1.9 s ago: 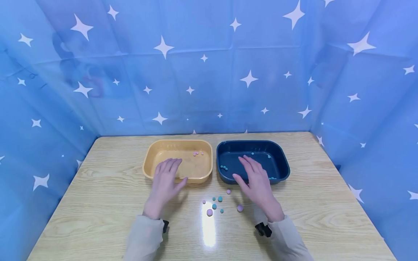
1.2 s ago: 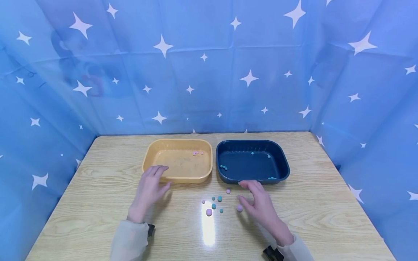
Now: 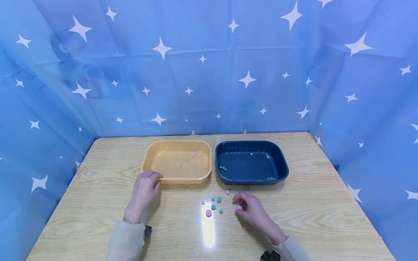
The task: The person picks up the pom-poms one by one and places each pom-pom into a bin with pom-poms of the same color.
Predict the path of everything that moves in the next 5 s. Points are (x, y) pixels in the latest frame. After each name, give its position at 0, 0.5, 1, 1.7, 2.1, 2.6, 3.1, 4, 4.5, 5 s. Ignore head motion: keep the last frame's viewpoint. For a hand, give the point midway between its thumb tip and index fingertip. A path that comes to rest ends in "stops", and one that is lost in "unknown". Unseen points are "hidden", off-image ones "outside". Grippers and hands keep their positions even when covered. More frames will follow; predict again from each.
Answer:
large pink pom-pom: (239, 208) (239, 207) (238, 200) (232, 189) (229, 185) (224, 180) (219, 174) (205, 167) (193, 163) (186, 158)
right hand: (240, 207) (242, 207) (241, 200) (234, 189) (232, 184) (227, 178) (222, 172) (209, 164) (200, 161) (193, 156)

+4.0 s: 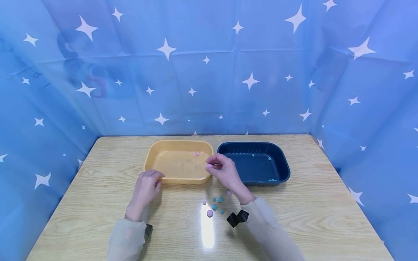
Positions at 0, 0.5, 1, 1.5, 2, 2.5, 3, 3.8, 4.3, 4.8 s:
large pink pom-pom: (209, 167) (196, 162) (190, 157) (188, 154) (187, 155) (173, 175) stops
right hand: (212, 165) (202, 161) (195, 156) (194, 152) (193, 152) (193, 153) (195, 152) (199, 159) (208, 164) (216, 172)

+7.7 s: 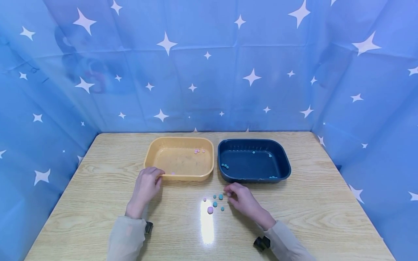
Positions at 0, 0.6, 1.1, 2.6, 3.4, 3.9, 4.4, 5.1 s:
small pink pom-pom: (229, 194) (227, 197) (226, 196) (213, 174) (204, 167) (200, 164) (196, 160) (190, 156)
right hand: (232, 197) (229, 198) (228, 196) (215, 172) (206, 165) (203, 161) (198, 158) (193, 153)

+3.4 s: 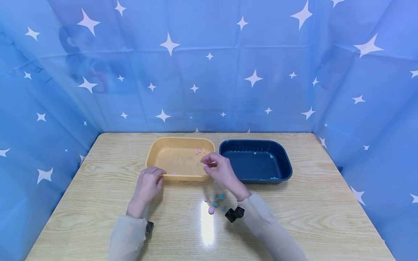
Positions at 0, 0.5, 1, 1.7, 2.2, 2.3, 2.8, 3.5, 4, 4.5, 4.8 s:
small pink pom-pom: (206, 167) (202, 164) (197, 160) (191, 156) (189, 153) (189, 152) (189, 151) hidden hidden hidden hidden
right hand: (207, 165) (204, 161) (200, 158) (194, 154) (193, 151) (192, 150) (192, 149) (192, 148) (194, 150) (197, 157) (200, 163)

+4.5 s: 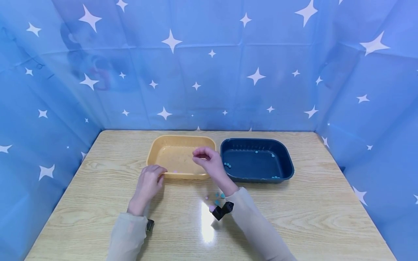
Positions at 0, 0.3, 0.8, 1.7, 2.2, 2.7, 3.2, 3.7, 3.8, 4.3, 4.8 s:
right hand: (199, 156) (201, 161) (205, 172) (211, 196) (211, 205) (212, 210) (212, 213) stops

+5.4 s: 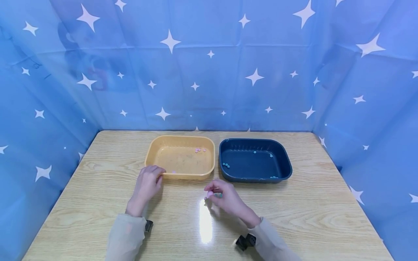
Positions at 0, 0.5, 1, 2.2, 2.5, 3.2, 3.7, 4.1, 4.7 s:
large pink pom-pom: (210, 194) (207, 177) (202, 167) (194, 154) (193, 151) (188, 148) (189, 147) (187, 154) (187, 154)
right hand: (212, 194) (210, 177) (205, 165) (198, 151) (196, 149) (191, 144) (192, 144) (193, 144) (197, 145)

